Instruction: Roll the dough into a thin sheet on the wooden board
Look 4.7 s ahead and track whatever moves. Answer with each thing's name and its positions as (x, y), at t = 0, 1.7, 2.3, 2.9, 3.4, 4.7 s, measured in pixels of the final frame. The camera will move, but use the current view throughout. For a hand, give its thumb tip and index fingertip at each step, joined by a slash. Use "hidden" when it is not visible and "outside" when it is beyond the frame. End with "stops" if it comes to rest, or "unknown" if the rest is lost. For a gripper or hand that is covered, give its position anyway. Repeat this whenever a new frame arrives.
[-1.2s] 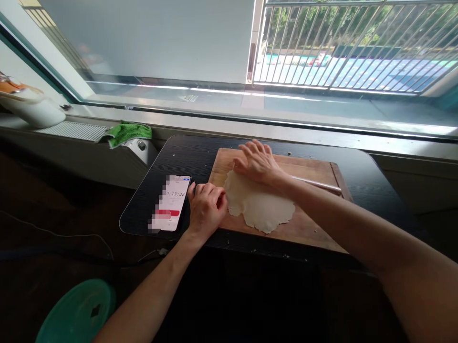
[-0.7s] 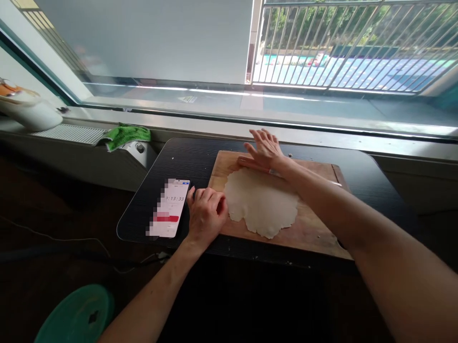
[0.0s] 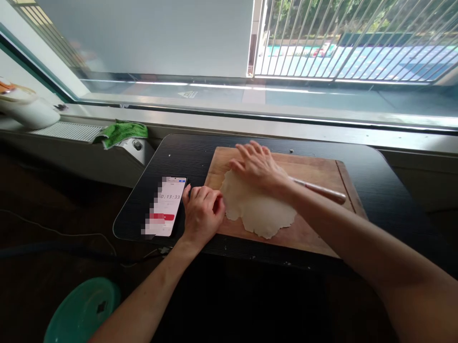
flat sheet of dough: (259, 204) (272, 205) (271, 206) (269, 213) (273, 211) (265, 219)
wooden rolling pin with red label: (294, 182) (318, 181) (326, 206) (324, 208) (323, 201) (319, 211)
left hand: (218, 198)/(221, 199) (239, 195)/(237, 182) (237, 194)/(239, 174) (235, 197)/(235, 179) stops
right hand: (231, 160)/(235, 146) (296, 187)/(292, 181) (278, 177)/(277, 171) (267, 171)/(264, 167) (271, 167)/(266, 168) (252, 176)/(251, 164)

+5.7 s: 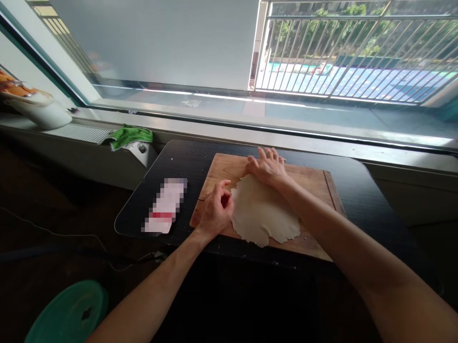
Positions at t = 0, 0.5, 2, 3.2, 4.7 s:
flat sheet of dough: (263, 211) (262, 218) (255, 215) (264, 203) (249, 200)
wooden rolling pin with red label: (298, 204) (294, 199) (286, 194) (286, 170) (293, 192)
left hand: (230, 198)/(230, 182) (229, 198)/(230, 182) (222, 201)/(223, 182) (230, 182)/(234, 179) (224, 197)/(224, 179)

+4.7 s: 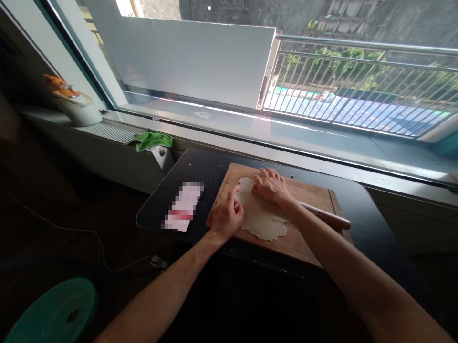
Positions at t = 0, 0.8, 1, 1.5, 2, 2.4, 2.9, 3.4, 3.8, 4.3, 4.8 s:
wooden rolling pin with red label: (301, 206) (298, 207) (295, 207) (289, 211) (288, 212) (287, 208) (288, 206) (288, 200) (288, 204) (289, 198) (286, 195)
left hand: (238, 205)/(239, 188) (240, 195)/(245, 186) (275, 188)/(276, 186) (278, 195)/(274, 180) (282, 197)/(277, 179) (283, 191)/(278, 175) (283, 191)/(274, 177) (277, 183)/(273, 172) (280, 189)/(276, 176) (277, 180)/(272, 168) (276, 169)/(272, 157)
right hand: (253, 183)/(254, 175) (280, 174)/(272, 172) (305, 215)/(299, 210) (305, 190)/(302, 186) (299, 199)/(298, 194) (298, 194)/(298, 187) (299, 194)/(298, 186) (298, 187)/(299, 179) (298, 192)/(297, 183) (300, 185)/(302, 178) (299, 178)/(303, 171)

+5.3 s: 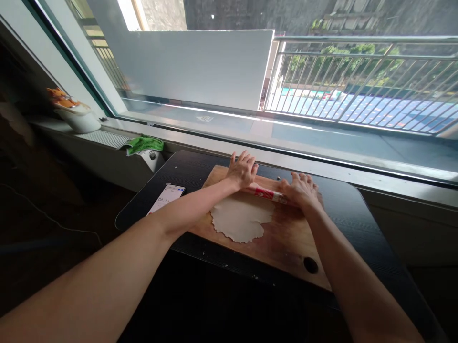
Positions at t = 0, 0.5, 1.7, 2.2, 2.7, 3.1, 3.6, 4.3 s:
left hand: (256, 167)/(256, 160) (260, 178)/(260, 169) (261, 175)/(259, 165) (259, 179)/(259, 169) (259, 171)/(258, 162) (261, 169)/(258, 161) (261, 169)/(258, 160) (259, 169)/(254, 160)
right hand: (284, 177)/(292, 172) (278, 180)/(279, 176) (277, 180)/(278, 177) (276, 185)/(277, 180) (278, 180)/(280, 175) (279, 177)/(279, 177) (279, 178)/(280, 174) (280, 178)/(283, 172)

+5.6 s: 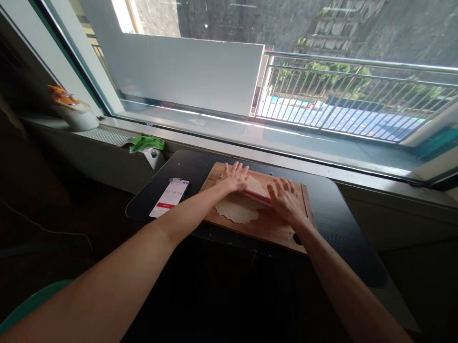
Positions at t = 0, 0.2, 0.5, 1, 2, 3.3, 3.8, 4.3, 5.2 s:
wooden rolling pin with red label: (262, 198) (259, 205) (263, 197) (262, 199) (265, 199) (273, 199) (270, 200) (272, 202) (273, 190)
left hand: (250, 176)/(247, 167) (247, 188)/(247, 178) (251, 173)/(248, 163) (250, 174)/(247, 166) (256, 175)/(255, 164) (266, 175)/(263, 165) (259, 185)/(259, 176) (263, 184)/(264, 173) (262, 172)/(263, 168)
right hand: (269, 189)/(272, 181) (269, 185)/(273, 177) (277, 175)/(280, 170) (272, 181)/(274, 177) (275, 189)/(277, 188) (282, 186)/(285, 181) (282, 189)/(284, 183) (282, 188)/(281, 183) (283, 177)/(286, 178)

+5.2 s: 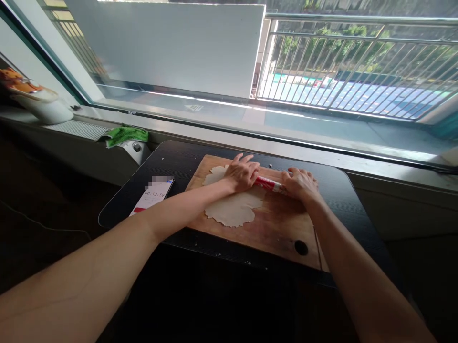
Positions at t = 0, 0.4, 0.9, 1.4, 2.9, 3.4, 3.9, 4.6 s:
flat sheet of dough: (233, 200) (233, 200) (233, 200) (233, 200) (237, 187) (238, 203) (234, 204) (232, 202)
wooden rolling pin with red label: (272, 185) (276, 184) (277, 179) (275, 179) (293, 192) (268, 205) (275, 198) (271, 195)
left hand: (258, 165)/(260, 160) (265, 160)/(258, 152) (266, 158)/(261, 147) (265, 157)/(261, 147) (225, 172)/(224, 175) (206, 193)/(208, 182) (206, 197)/(209, 186) (203, 197)/(205, 183)
right hand: (284, 169)/(288, 169) (288, 167)/(289, 165) (287, 164)/(289, 162) (285, 165)/(289, 160) (294, 202)/(300, 197) (265, 196)/(263, 190) (228, 181)/(231, 172) (226, 177)/(229, 163)

